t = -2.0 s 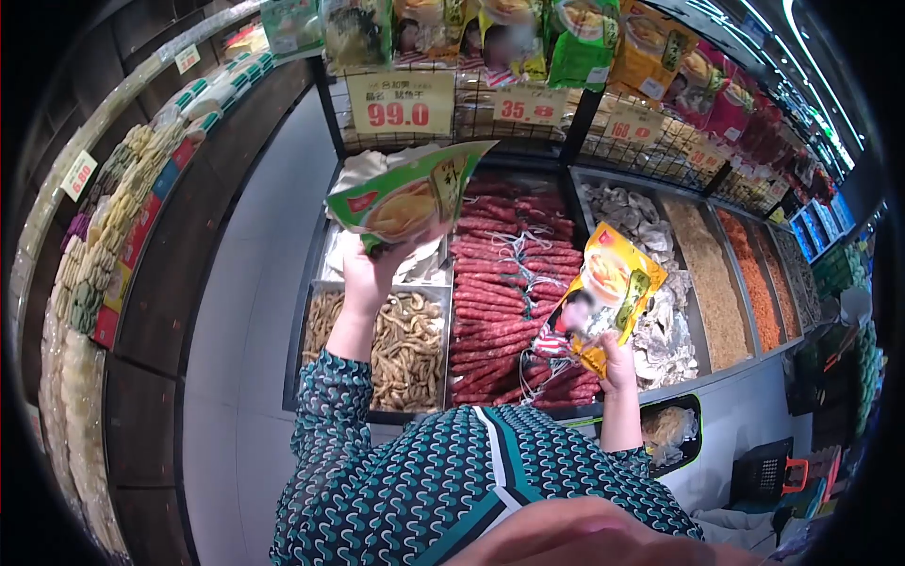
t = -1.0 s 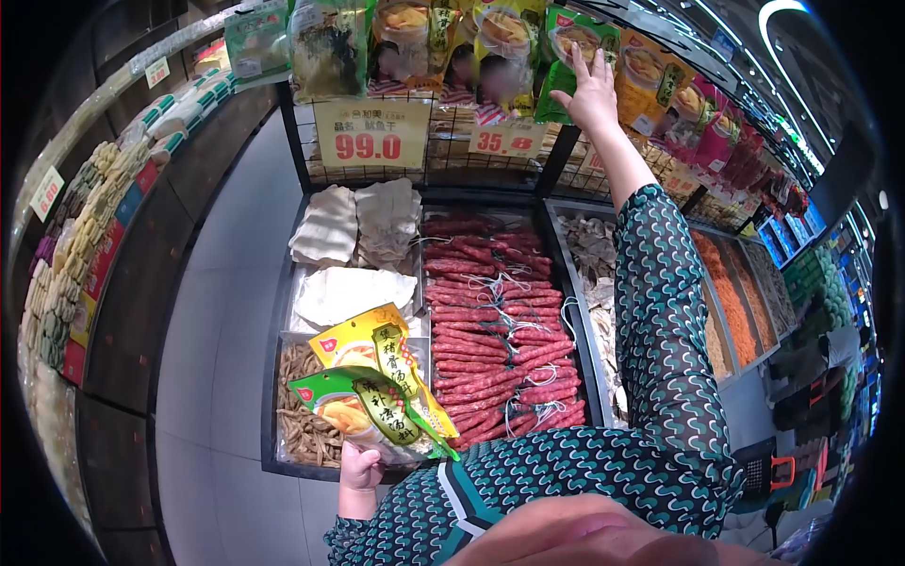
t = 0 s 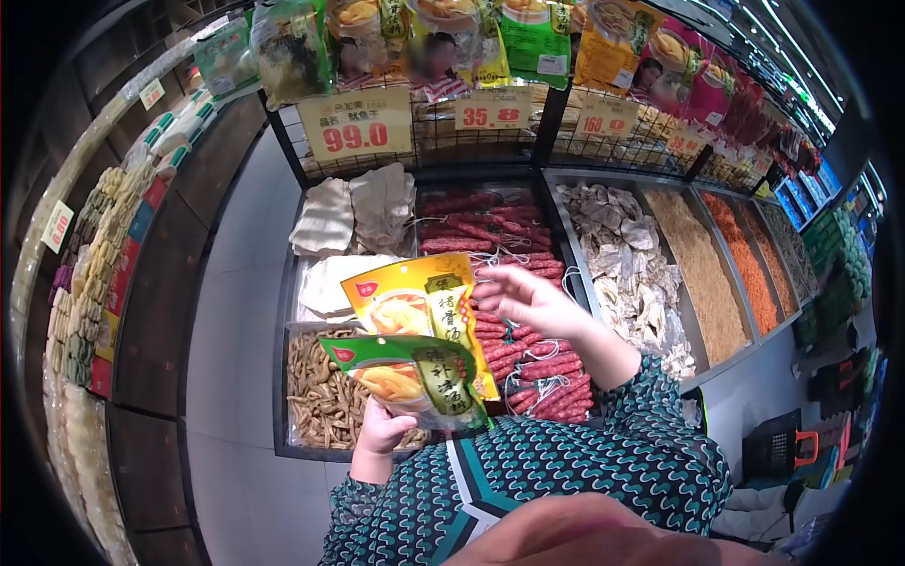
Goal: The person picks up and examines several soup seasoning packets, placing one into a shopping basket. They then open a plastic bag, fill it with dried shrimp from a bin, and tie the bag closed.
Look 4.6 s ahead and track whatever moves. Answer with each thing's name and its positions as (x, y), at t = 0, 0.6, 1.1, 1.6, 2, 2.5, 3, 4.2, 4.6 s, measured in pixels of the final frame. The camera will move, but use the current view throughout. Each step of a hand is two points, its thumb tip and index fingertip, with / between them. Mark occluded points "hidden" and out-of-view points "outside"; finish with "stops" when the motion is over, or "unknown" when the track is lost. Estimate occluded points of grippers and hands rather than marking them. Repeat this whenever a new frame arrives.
green soup seasoning packet: (410, 381) (479, 358) (580, 91) (555, 35) (552, 35) (539, 35) stops
orange-yellow soup seasoning packet: (421, 314) (472, 291) (379, 350) (365, 352) (371, 348) (398, 340) (436, 320) (452, 348) (330, 90)
left hand: (416, 421)/(406, 374) (473, 413)/(461, 378) (386, 414)/(377, 395) (378, 419)/(366, 402) (383, 414)/(371, 397) (391, 395)/(386, 378) (436, 368)/(426, 345) (439, 383)/(433, 343) (309, 119)/(304, 103)
right hand: (498, 303)/(488, 266) (505, 406)/(507, 362) (614, 97)/(610, 85) (582, 35)/(582, 31) (580, 36)/(576, 35) (476, 296)/(467, 269) (479, 354)/(467, 341) (464, 388)/(482, 347) (528, 395)/(549, 367)

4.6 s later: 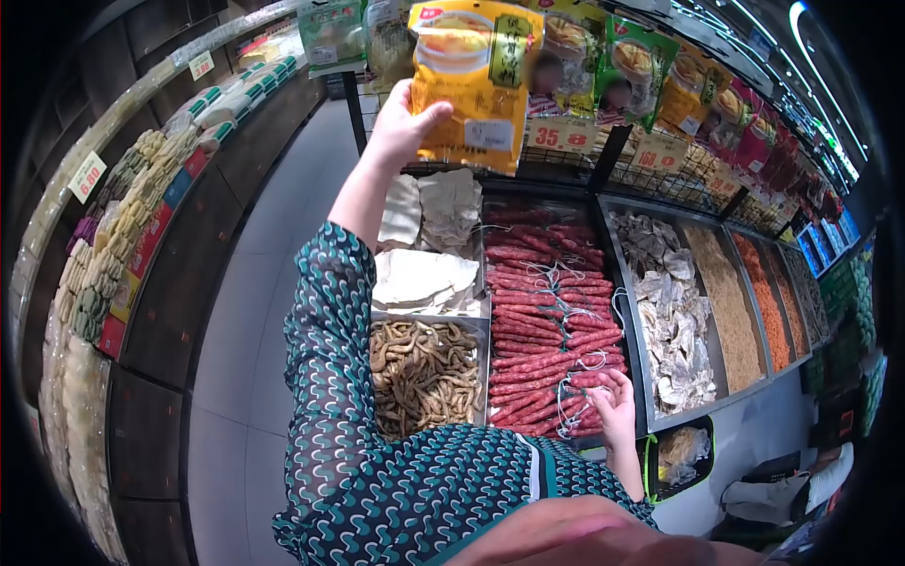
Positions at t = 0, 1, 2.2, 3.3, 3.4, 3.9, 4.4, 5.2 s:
orange-yellow soup seasoning packet: (472, 85) (474, 47) (512, 47) stops
lemon-yellow soup seasoning packet: (568, 59) (568, 59) (583, 57) (561, 341) (562, 340) (574, 358) (569, 353) (542, 343)
left hand: (451, 106)/(438, 90) (448, 55)/(424, 52) (574, 70)/(552, 71) (523, 309)/(526, 310) (523, 307)/(528, 308) (544, 320)/(538, 329) (534, 315)/(533, 319) (511, 315)/(537, 316)
right hand: (595, 393)/(612, 370) (604, 398)/(620, 378) (601, 396)/(607, 381) (595, 371)/(583, 367) (600, 368)/(586, 366) (612, 343)/(608, 345) (619, 332)/(612, 337) (570, 385)/(557, 369)

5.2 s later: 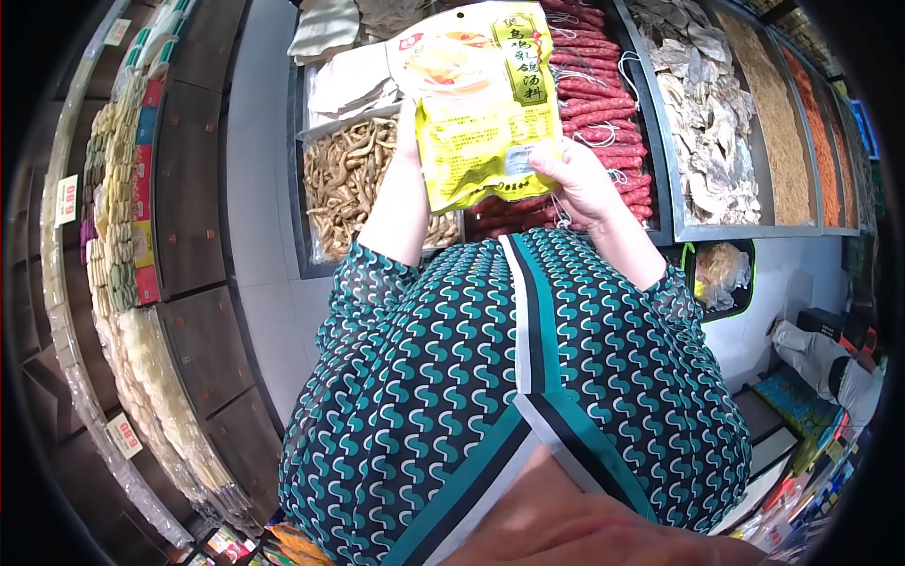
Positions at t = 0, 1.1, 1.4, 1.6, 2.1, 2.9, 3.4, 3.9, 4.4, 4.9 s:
lemon-yellow soup seasoning packet: (478, 106) (498, 95) outside hidden hidden hidden hidden hidden hidden hidden
left hand: (422, 78)/(467, 72) (406, 97)/(439, 79) (338, 145)/(363, 117) (321, 190)/(343, 162) (317, 193)/(341, 166) (325, 185)/(355, 161) (348, 165)/(375, 143) (324, 203)/(349, 178) unknown
right hand: (531, 162)/(515, 141) (554, 132)/(545, 111) outside unknown

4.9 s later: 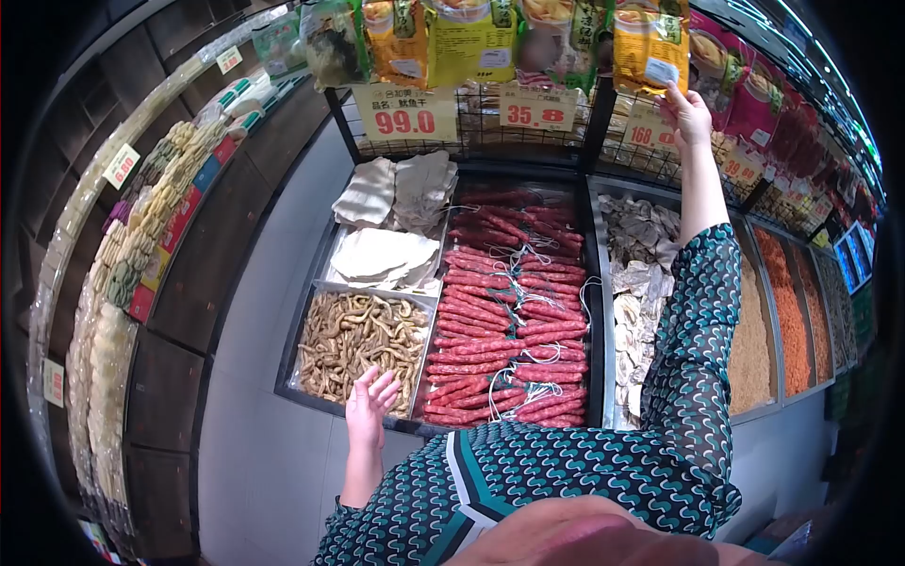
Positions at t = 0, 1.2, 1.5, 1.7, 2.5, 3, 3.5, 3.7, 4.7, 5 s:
orange-yellow soup seasoning packet: (651, 47) (482, 334) (489, 354) (490, 354) (683, 148) (660, 56) (654, 56) (654, 58) (640, 53) (640, 53)
pink soup seasoning packet: (711, 71) (711, 71) (711, 71) (711, 71) (711, 71) (711, 71) (711, 71) (711, 71) (713, 90) (726, 96)
left hand: (354, 380)/(375, 369) (482, 362)/(490, 357) (472, 370)/(476, 380) (468, 369)/(477, 379) (452, 362)/(461, 343) (446, 381)/(448, 366) (453, 383)/(453, 368) (455, 383)/(455, 369) (494, 399)/(491, 384) (526, 405)/(520, 390)
right hand: (669, 82)/(671, 89) (476, 416)/(491, 399) (537, 391)/(542, 369) (535, 393)/(535, 375) (697, 187)/(693, 180) (689, 70)/(679, 73) (686, 71)/(677, 70) (687, 72)/(677, 72) (733, 113)/(725, 109) (755, 123)/(748, 114)

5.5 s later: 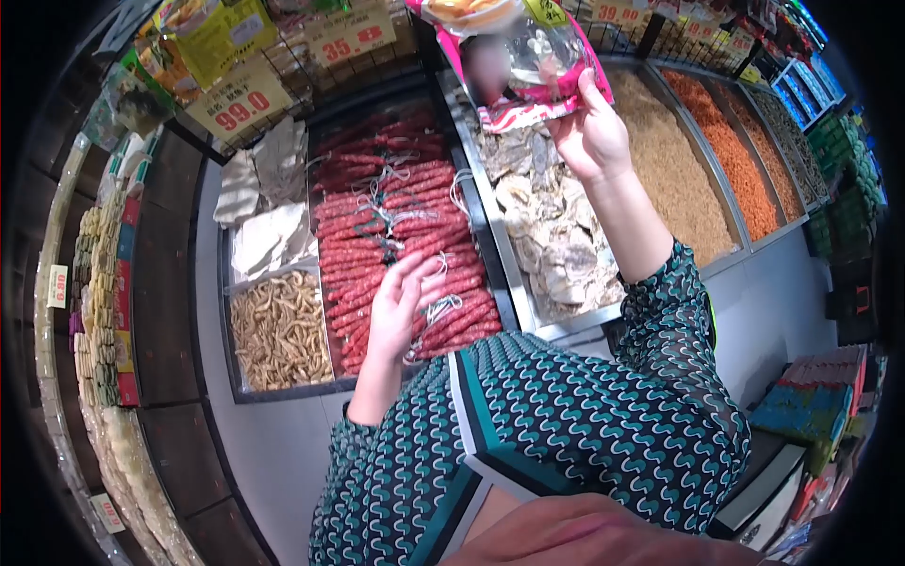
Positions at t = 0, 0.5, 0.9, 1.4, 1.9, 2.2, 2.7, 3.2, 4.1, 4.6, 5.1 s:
pink soup seasoning packet: (512, 51) (432, 241) (455, 267) (475, 265) (416, 278) (397, 278) (414, 267) (477, 181) outside (450, 50) (451, 186)
left hand: (414, 279)/(417, 255) (414, 270)/(417, 255) (445, 330)/(442, 294) (447, 326)/(454, 305) (441, 325)/(453, 283) (394, 291)/(418, 271) (391, 282)/(424, 271) (384, 282)/(412, 259) (381, 306)/(401, 287) (465, 284)/(425, 233) (457, 232)/(461, 226)
right hand: (591, 72)/(560, 57) (533, 272)/(498, 266) (529, 295)/(518, 288) (543, 304)/(529, 292) (454, 353)/(448, 342) (475, 310)/(499, 271) (494, 306)/(495, 296) (529, 227)/(520, 216) outside (544, 96)/(537, 71) (515, 239)/(552, 156)

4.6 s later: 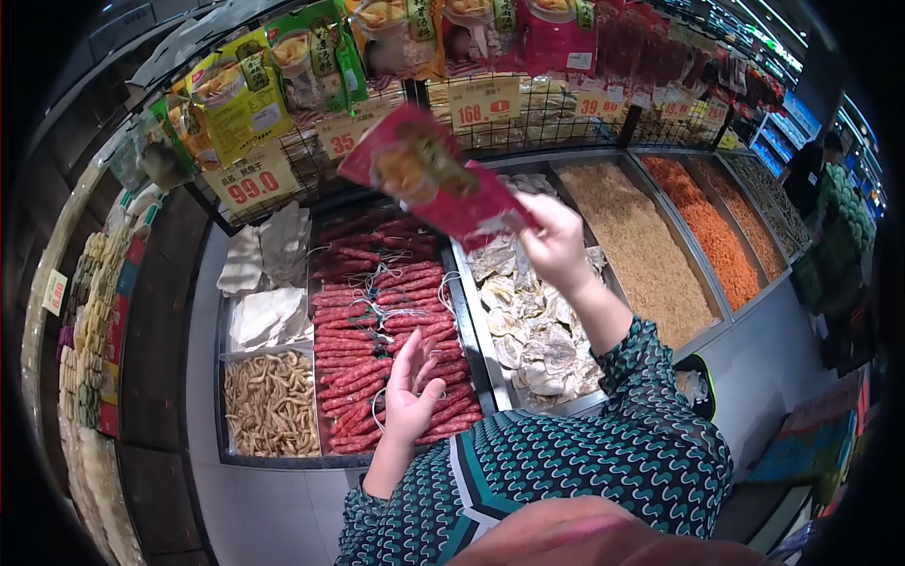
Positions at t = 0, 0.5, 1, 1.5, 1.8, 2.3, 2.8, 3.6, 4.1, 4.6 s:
pink soup seasoning packet: (436, 177) (435, 294) (527, 104) (494, 26) (493, 28) (483, 31) (483, 31) hidden hidden hidden
pink soup seasoning packet: (559, 33) (559, 33) (559, 33) (559, 33) (559, 33) (559, 33) (572, 34) (450, 331) (429, 376) (416, 403)
left hand: (443, 380)/(411, 334) (438, 335)/(442, 329) (435, 348)/(419, 317) (429, 362)/(412, 333) unknown
right hand: (513, 218)/(507, 196) (487, 342)/(519, 270) (558, 123)/(550, 116) (519, 17)/(508, 18) (515, 19)/(507, 22) (563, 52)/(560, 67) (595, 46)/(592, 46) (483, 361)/(482, 339) (473, 401)/(479, 369) (449, 437)/(451, 422)

